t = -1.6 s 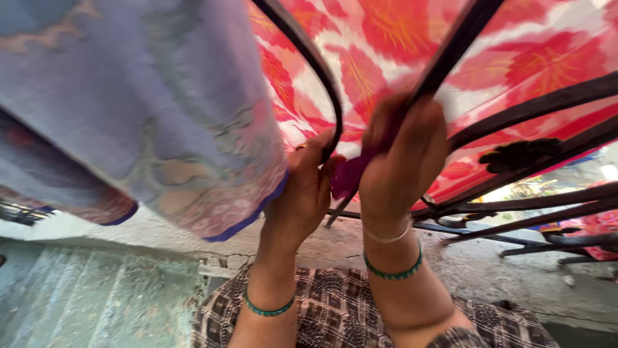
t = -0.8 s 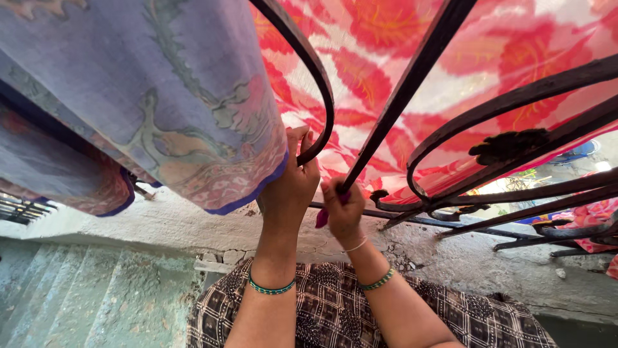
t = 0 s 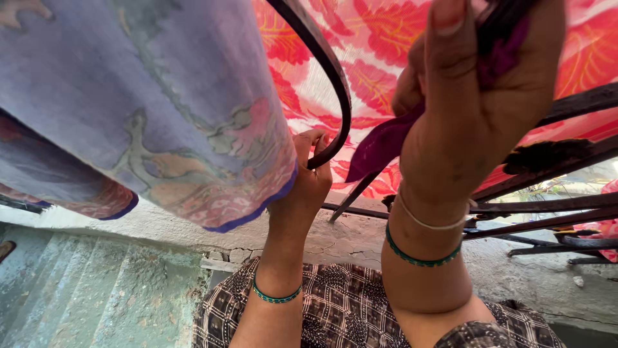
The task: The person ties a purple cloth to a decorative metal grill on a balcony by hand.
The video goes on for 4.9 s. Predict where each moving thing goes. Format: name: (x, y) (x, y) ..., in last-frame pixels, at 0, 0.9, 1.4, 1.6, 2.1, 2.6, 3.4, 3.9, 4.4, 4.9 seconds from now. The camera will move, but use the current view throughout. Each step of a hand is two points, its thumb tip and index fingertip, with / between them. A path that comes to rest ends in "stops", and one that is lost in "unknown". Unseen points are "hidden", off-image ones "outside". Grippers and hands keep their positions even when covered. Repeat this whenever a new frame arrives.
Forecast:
small purple cloth: (388, 143) (347, 219) (359, 220) hidden hidden hidden (332, 211) (333, 202) (381, 157) (549, 18)
left hand: (325, 138)/(321, 134) (345, 188)/(340, 181) (380, 174)/(364, 158) (376, 165)/(364, 165) (370, 166)/(362, 162) (349, 206)/(341, 198) (337, 217)/(329, 184) (337, 216)/(329, 180) (335, 193)/(327, 171) (341, 198)/(336, 176)
right hand: (443, 43)/(446, 44) (345, 218)/(344, 210) (365, 217)/(359, 214) (340, 221)/(337, 217) (342, 214)/(337, 209) (342, 216)/(338, 209) (333, 215)/(333, 203) (324, 211)/(323, 200) (383, 160)/(375, 150) outside/(507, 9)

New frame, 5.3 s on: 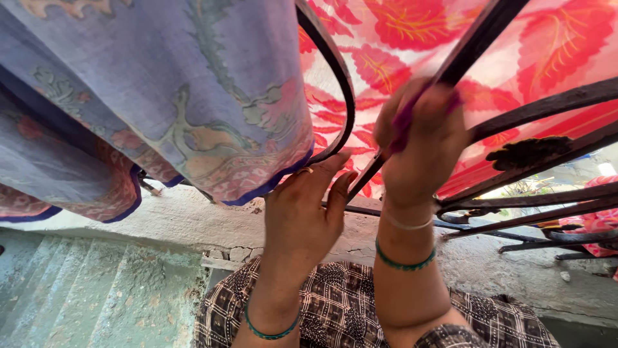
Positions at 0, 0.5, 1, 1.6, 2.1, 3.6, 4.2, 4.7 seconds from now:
small purple cloth: (406, 121) hidden hidden (478, 11) (385, 144) (407, 142) (336, 202) (390, 158)
lavender patterned saree: (174, 102) (174, 102) (174, 102) (174, 102) (174, 102) (174, 102) (66, 98) (63, 93)
left hand: (349, 174)/(347, 153) (378, 178)/(376, 141) (362, 171)/(373, 147) (300, 158)/(300, 148) (330, 157)/(332, 143) (332, 177)/(303, 130) (214, 178)/(137, 147) (247, 149)/(169, 116)
right hand: (440, 104)/(405, 122) (346, 183)/(338, 180) (335, 189)/(329, 186) outside (402, 123)/(387, 128) (434, 109)/(412, 123) (358, 194)/(335, 194) (365, 147)/(389, 131)

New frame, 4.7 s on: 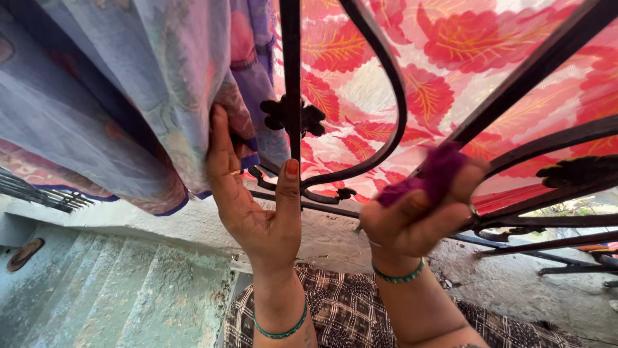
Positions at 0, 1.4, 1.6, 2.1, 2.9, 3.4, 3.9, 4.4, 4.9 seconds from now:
small purple cloth: (432, 174) (378, 164) (356, 94) (347, 145) (339, 190) (366, 178) (369, 167) (372, 153) (287, 256)
lavender patterned saree: (135, 102) (157, 112) (151, 114) (115, 107) (108, 110) (113, 107) (111, 107) (117, 111) (86, 116)
left hand: (293, 159)/(225, 126) (210, 221)/(243, 122) (209, 195)/(205, 159) (264, 155)/(194, 139) (257, 159)/(184, 134) (261, 155)/(211, 127) (264, 157)/(233, 128) (258, 157)/(197, 131) (175, 171)/(69, 183)
right hand: (407, 162)/(432, 148) (428, 126)/(391, 136) (397, 19)/(382, 25) (369, 16)/(372, 29) (405, 161)/(359, 166) (421, 140)/(378, 153) outside (406, 103)/(387, 128) (295, 246)/(316, 207)

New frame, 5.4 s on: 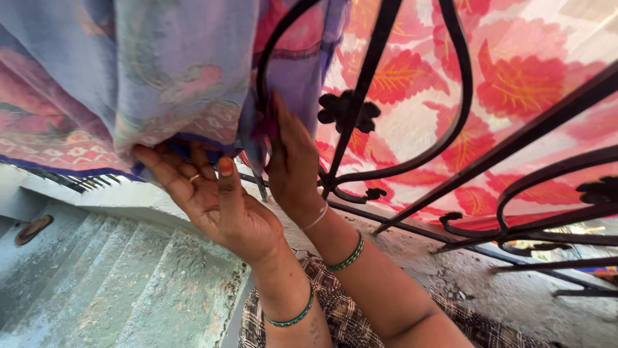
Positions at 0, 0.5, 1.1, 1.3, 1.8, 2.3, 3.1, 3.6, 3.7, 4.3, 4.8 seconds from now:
small purple cloth: (267, 128) (275, 85) (333, 196) (346, 223) (540, 129) (505, 164) (448, 198) (431, 209) (460, 197) (509, 164) (487, 217)
lavender patterned saree: (150, 82) (157, 81) (178, 83) (185, 78) (278, 106) stops
left hand: (229, 161)/(149, 149) (237, 158)/(160, 146) (247, 159)/(177, 137) (268, 159)/(221, 129) (397, 173)/(387, 152) (421, 170)/(416, 144) (453, 208)/(468, 180) (438, 190)/(424, 152) (420, 174)/(406, 139) (430, 165)/(418, 159) (445, 203)/(456, 191)
right hand: (278, 134)/(278, 93) (309, 7)/(285, 24) (276, 164)/(274, 132) (340, 207)/(335, 180) (567, 97)/(539, 98) (538, 137)/(484, 153) (376, 228)/(367, 227) (422, 205)/(404, 196) (455, 191)/(430, 181) (548, 145)/(487, 148) (405, 215)/(392, 203)

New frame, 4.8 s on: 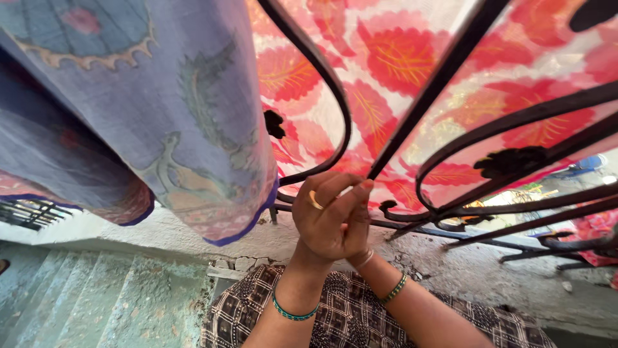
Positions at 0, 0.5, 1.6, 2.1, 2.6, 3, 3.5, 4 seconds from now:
small purple cloth: (411, 198) (409, 238) (437, 214) (434, 206) (421, 189) (423, 167) (539, 126) (512, 142)
left hand: (363, 192)/(366, 180) (424, 241)/(422, 216) (397, 209)/(391, 205) (384, 204)/(388, 195) (411, 228)/(412, 180) (398, 239)/(388, 173) (399, 233)/(405, 212) (408, 222)/(417, 199)
right hand: (360, 204)/(348, 193) (398, 237)/(392, 230) (478, 226)/(482, 221) (456, 218)/(470, 221) (417, 219)/(426, 199) (407, 189)/(434, 173) outside/(603, 81) (608, 113)/(530, 116)

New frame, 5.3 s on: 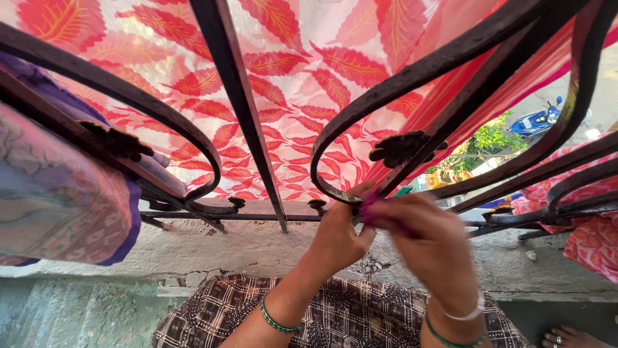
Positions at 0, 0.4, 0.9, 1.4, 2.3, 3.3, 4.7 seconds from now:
small purple cloth: (381, 213) (467, 199) (496, 178) (526, 148) (432, 195) (476, 179) (380, 207)
left hand: (373, 222)/(369, 180) (378, 218)/(376, 189) (378, 218)/(376, 183) (372, 218)/(372, 192) (373, 215)/(376, 187) (379, 218)/(372, 183) (332, 212)/(339, 195)
right hand: (392, 220)/(391, 203) (465, 201)/(490, 175) (529, 177)/(509, 147) (597, 80)/(540, 85) (465, 200)/(425, 199) (539, 174)/(478, 179) (405, 221)/(410, 213)

